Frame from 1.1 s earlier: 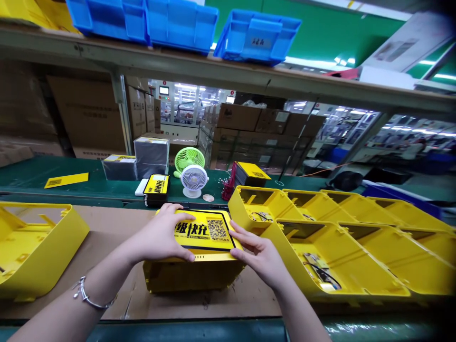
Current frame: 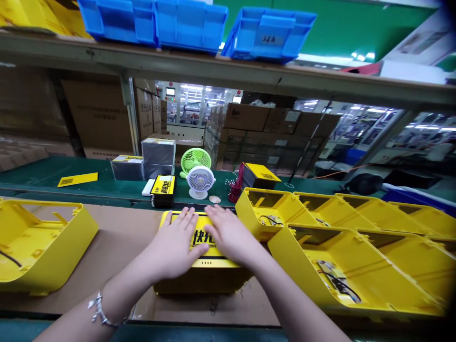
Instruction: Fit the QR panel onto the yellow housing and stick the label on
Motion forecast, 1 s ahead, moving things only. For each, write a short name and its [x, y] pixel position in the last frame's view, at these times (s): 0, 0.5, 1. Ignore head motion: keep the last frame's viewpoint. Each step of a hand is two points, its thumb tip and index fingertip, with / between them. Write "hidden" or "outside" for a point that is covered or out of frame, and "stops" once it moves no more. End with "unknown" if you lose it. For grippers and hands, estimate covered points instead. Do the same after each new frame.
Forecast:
left hand: [206, 245]/[201, 214] [191, 248]/[189, 214] [181, 244]/[182, 217]
right hand: [209, 225]/[206, 210] [220, 241]/[222, 214] [233, 249]/[231, 221]

